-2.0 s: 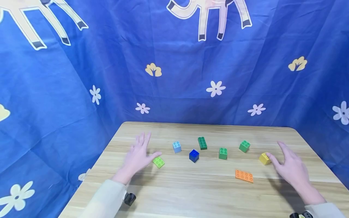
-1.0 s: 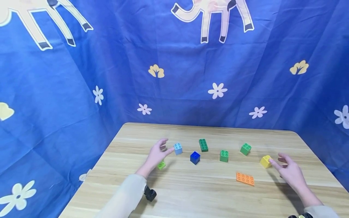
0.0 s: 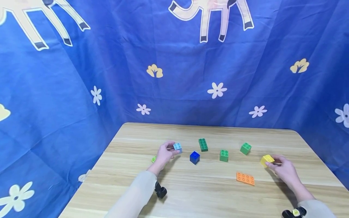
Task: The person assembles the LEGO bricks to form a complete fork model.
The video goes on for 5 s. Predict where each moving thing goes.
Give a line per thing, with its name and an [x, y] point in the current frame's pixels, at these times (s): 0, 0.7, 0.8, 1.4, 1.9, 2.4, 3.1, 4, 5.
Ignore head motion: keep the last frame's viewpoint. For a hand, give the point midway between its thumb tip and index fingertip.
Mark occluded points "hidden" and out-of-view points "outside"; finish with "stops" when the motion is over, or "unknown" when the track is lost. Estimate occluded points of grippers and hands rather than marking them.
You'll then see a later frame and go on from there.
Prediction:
light blue square brick: [178, 148] [178, 149] [178, 150] [179, 152] [182, 156] [189, 164] [198, 171] [203, 176] [204, 177]
yellow square brick: [267, 161] [268, 162] [268, 162] [263, 161] [255, 162] [246, 164] [236, 166] [224, 169] [211, 171]
left hand: [168, 148] [168, 149] [168, 149] [169, 151] [172, 155] [178, 162] [188, 170] [193, 175] [194, 177]
right hand: [261, 160] [262, 161] [261, 161] [256, 160] [248, 161] [239, 163] [228, 165] [216, 168] [202, 170]

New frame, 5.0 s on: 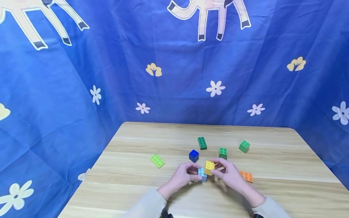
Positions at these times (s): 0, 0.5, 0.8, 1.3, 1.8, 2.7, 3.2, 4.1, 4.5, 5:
light blue square brick: [202, 174] [203, 177] [203, 177] [203, 178] [203, 178] [203, 178] [203, 178] [193, 176] [182, 174] [170, 170]
yellow square brick: [209, 168] [205, 169] [204, 168] [204, 169] [203, 169] [203, 169] [203, 169] [192, 167] [180, 165] [168, 160]
left hand: [192, 174] [192, 175] [192, 175] [192, 175] [191, 174] [192, 174] [192, 173] [181, 171] [170, 169] [158, 165]
right hand: [201, 167] [196, 168] [196, 167] [195, 168] [194, 168] [194, 169] [194, 167] [201, 168] [208, 168] [218, 168]

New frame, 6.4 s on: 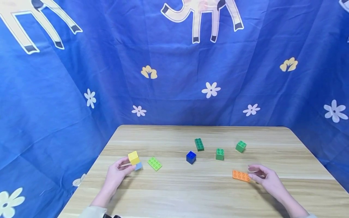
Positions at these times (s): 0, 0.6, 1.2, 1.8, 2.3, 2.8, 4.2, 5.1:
light blue square brick: [138, 166] [129, 166] stops
yellow square brick: [134, 158] [125, 158] stops
left hand: [123, 162] [114, 163] [112, 163] [111, 168] [115, 171] [123, 172] [138, 163] [140, 162]
right hand: [240, 171] [241, 174] [239, 176] [237, 177] [236, 179] [237, 179] [238, 177] [238, 175]

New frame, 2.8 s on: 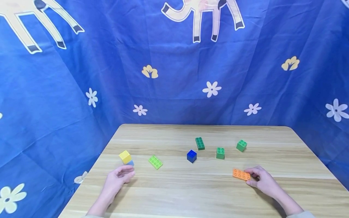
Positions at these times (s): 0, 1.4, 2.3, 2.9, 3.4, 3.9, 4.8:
orange flat brick: [242, 175] [243, 173] [242, 171] [242, 170] [239, 171] [234, 171] [224, 171]
left hand: [124, 170] [139, 161] [141, 161] [144, 162] [147, 164] [146, 166] [147, 167]
right hand: [237, 178] [238, 176] [238, 174] [237, 174] [235, 174] [230, 174] [220, 174]

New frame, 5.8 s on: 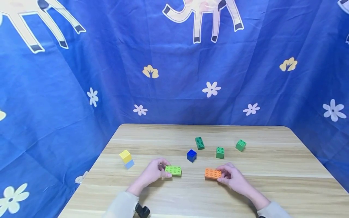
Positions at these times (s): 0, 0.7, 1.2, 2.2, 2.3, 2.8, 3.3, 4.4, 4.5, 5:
lime green flat brick: [173, 171] [182, 173] [185, 175] [187, 175] stops
orange flat brick: [213, 174] [209, 176] [206, 176] stops
left hand: [161, 172] [170, 175] [173, 177] stops
right hand: [208, 176] [203, 177] [201, 177] [200, 178] [199, 178] [199, 178] [199, 178] [212, 161] [214, 159] [228, 152]

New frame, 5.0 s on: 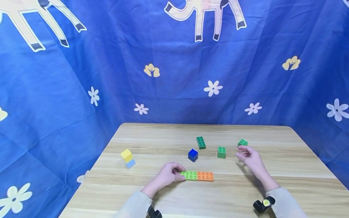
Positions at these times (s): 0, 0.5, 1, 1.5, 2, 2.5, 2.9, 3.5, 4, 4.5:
green square brick: [243, 144] [243, 144] [242, 145] [243, 145] [242, 146] [238, 150] [233, 155] [226, 161] [221, 166] [216, 170]
right hand: [229, 151] [238, 146] [238, 144] [236, 144] [236, 145] [232, 149] [226, 153] [219, 159] [214, 165] [209, 170]

